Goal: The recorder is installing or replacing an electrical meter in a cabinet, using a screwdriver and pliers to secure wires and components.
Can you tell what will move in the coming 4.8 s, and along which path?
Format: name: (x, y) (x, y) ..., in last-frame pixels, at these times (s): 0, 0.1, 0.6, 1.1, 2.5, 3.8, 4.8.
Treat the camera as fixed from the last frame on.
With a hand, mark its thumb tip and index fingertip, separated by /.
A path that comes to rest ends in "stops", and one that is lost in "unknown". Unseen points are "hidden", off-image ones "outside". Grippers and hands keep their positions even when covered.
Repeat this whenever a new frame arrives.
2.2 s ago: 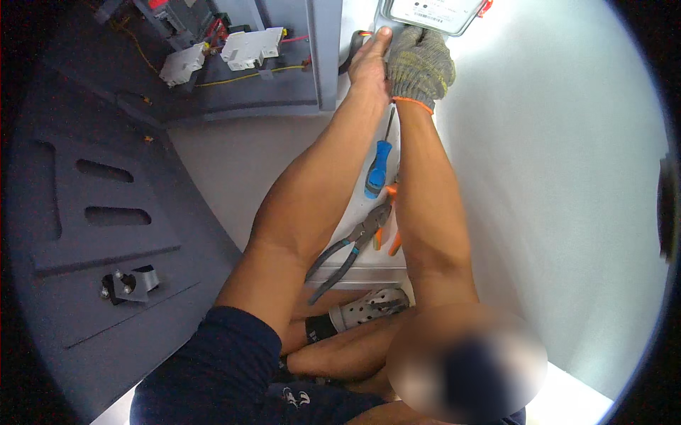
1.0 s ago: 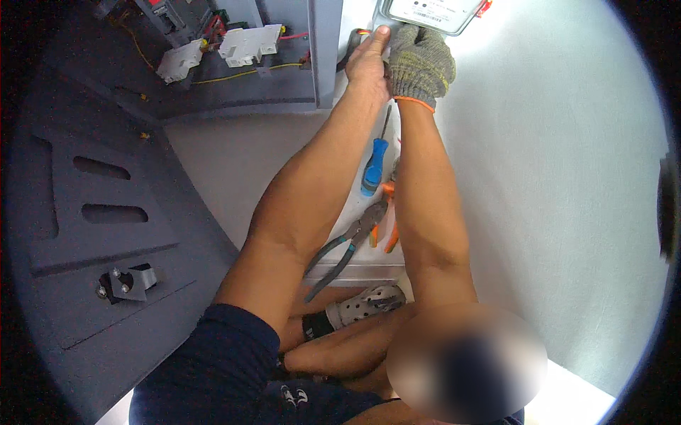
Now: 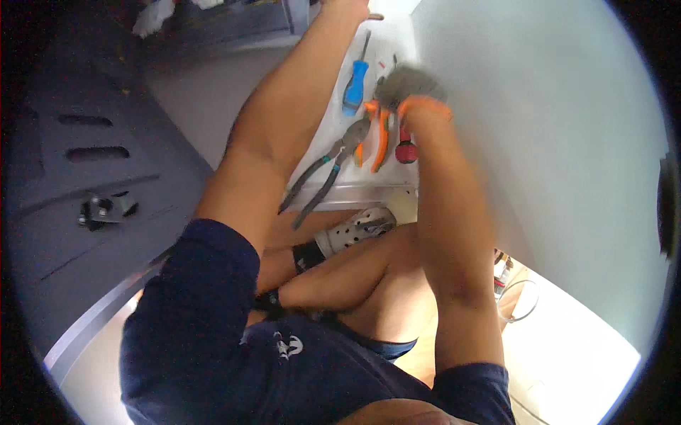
red-handled screwdriver: (404, 136) (399, 99) (408, 37) (400, 21) (390, 28) (401, 31) (398, 32)
right hand: (393, 96)/(403, 93) (372, 126)/(398, 118) (400, 67)/(417, 49) (397, 45)/(408, 32) (386, 38)/(375, 46) (410, 30)/(402, 38) (402, 33)/(387, 44)

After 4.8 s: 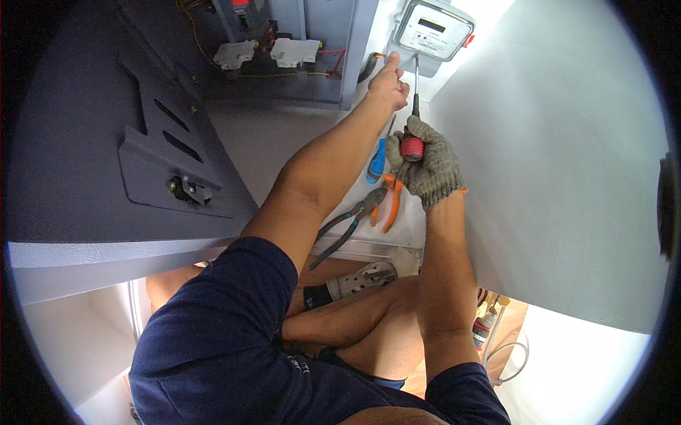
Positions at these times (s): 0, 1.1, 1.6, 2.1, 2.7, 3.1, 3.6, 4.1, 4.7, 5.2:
red-handled screwdriver: (415, 117) (416, 121) (415, 119) (415, 114) (417, 116) (415, 118) (415, 113) (445, 139) (409, 158) (420, 173)
small white plastic ring: hidden hidden hidden hidden (392, 79) (390, 83) (367, 149) (332, 249) (307, 265) (307, 261)
left hand: (395, 53)/(396, 61) (395, 52)/(397, 62) (395, 53)/(396, 65) (395, 53)/(397, 63) (360, 64)/(392, 71) (361, 68)/(394, 73) (376, 181)/(377, 177) (326, 230)/(331, 230) (315, 250)/(318, 250) (312, 251)/(320, 242)
right hand: (417, 118)/(406, 126) (420, 118)/(409, 125) (415, 119)/(406, 125) (415, 119)/(408, 128) (418, 119)/(412, 128) (416, 119)/(413, 130) (412, 118)/(408, 125) (420, 165)/(427, 156) (392, 175)/(414, 173) (411, 203)/(419, 200)

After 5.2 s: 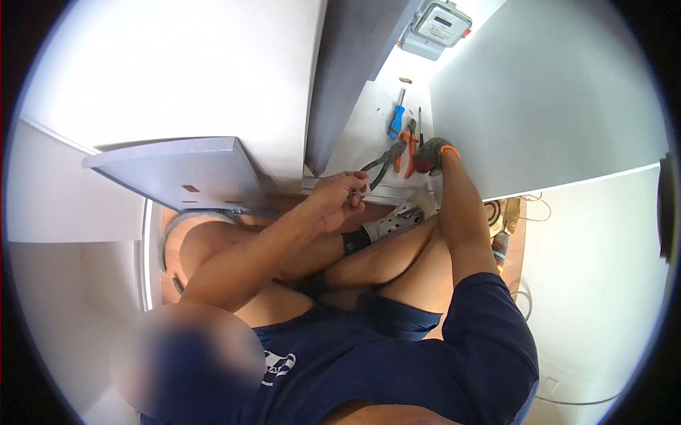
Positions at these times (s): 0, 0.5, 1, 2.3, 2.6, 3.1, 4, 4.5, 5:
red-handled screwdriver: (421, 139) (420, 140) (433, 79) (432, 75) (430, 74) (431, 74) (424, 92) stops
left hand: (360, 184)/(365, 178) (363, 180)/(362, 176) (350, 194)/(360, 189) (350, 171)/(352, 187) (350, 172)/(352, 188) (350, 171)/(352, 188) (422, 58)/(418, 60) (427, 53)/(422, 48) (425, 50)/(420, 46)
right hand: (416, 164)/(421, 162) (428, 168)/(419, 162) (435, 90)/(433, 86) (433, 83)/(433, 79) (432, 83)/(432, 78) (433, 83)/(432, 81) (422, 102)/(419, 108) (425, 101)/(419, 107) (428, 91)/(419, 96)

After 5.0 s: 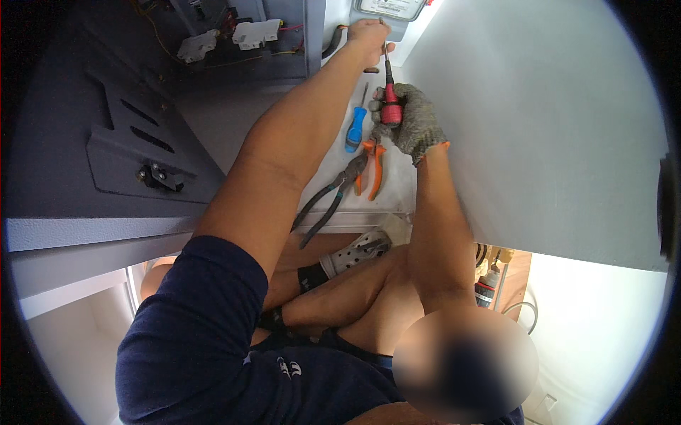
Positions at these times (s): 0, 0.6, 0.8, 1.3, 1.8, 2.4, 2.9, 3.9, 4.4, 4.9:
small white plastic ring: hidden hidden hidden hidden hidden hidden hidden (378, 50) (390, 54) (392, 53)
left hand: (390, 27)/(383, 23) (394, 36)/(397, 47) (395, 43)/(393, 54) (397, 41)/(399, 54) (395, 42)/(398, 58) (388, 36)/(386, 47) (356, 26)/(370, 45) (338, 21)/(385, 28) (341, 27)/(398, 31) (340, 25)/(398, 30)
right hand: (392, 85)/(381, 92) (401, 79)/(385, 86) (390, 84)/(379, 92) (392, 83)/(380, 87) (392, 79)/(379, 80) (388, 76)/(372, 82) (392, 76)/(379, 80) (383, 81)/(374, 86) (387, 79)/(376, 87) (390, 77)/(380, 88)

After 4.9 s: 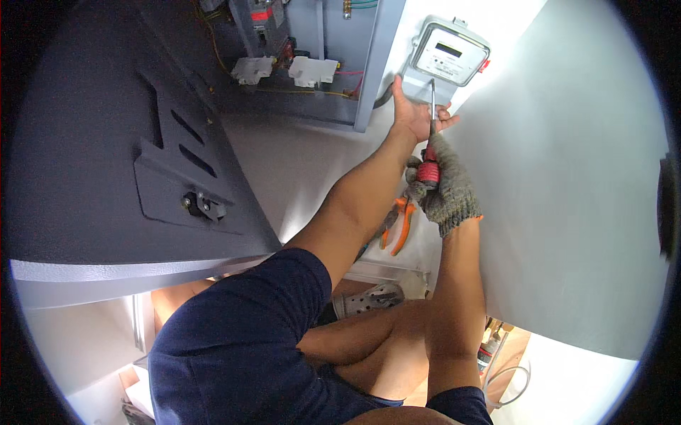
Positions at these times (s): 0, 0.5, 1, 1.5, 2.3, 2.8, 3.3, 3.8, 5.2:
red-handled screwdriver: (431, 143) (429, 141) (424, 144) (424, 142) (421, 140) (423, 152) (374, 254) (420, 217) (362, 256)
orange-handled cutting pliers: (402, 215) (402, 215) (402, 215) (402, 215) (402, 215) (402, 215) (402, 215) (402, 215) (429, 255)
gray meter terminal cover: (429, 89) (429, 89) (429, 89) (429, 89) (428, 88) (431, 96) (373, 189) (325, 195) (312, 221)
small white plastic ring: (437, 112) (435, 112) (432, 112) (433, 110) (432, 111) (431, 124) (389, 215) (344, 212) (330, 256)
left hand: (393, 75)/(446, 88) (385, 80)/(450, 91) (391, 79)/(446, 90) (393, 77)/(445, 89) (393, 78)/(449, 89) (391, 88)/(445, 98) (338, 174)/(404, 185) (299, 196)/(342, 192) (332, 255)/(340, 245)
right hand: (435, 141)/(423, 149) (434, 138)/(422, 145) (430, 145)/(419, 152) (422, 149)/(415, 150) (421, 147)/(414, 147) (422, 154)/(413, 158) (364, 275)/(367, 258) (400, 236)/(416, 233) (388, 286)/(390, 280)

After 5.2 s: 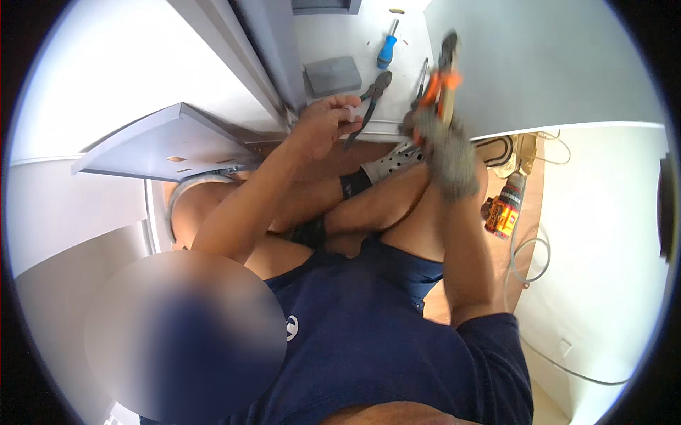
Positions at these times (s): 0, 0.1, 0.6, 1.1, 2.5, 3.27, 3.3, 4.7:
orange-handled cutting pliers: (443, 87) (420, 136) (381, 169) (378, 169) (385, 177) (384, 168) (384, 168) (373, 165)
left hand: (352, 108)/(357, 102) (352, 110)/(353, 103) (353, 105)/(353, 100) (351, 108)/(353, 104) (352, 114)/(354, 109) (348, 107)/(349, 107) (346, 107)/(348, 106) (344, 108)/(344, 109)
right hand: (416, 114)/(414, 114) (396, 160)/(395, 154) (369, 218)/(370, 183) (369, 219)/(370, 180) (378, 216)/(387, 175) (385, 218)/(382, 178) (383, 220)/(382, 178) (379, 202)/(386, 163)

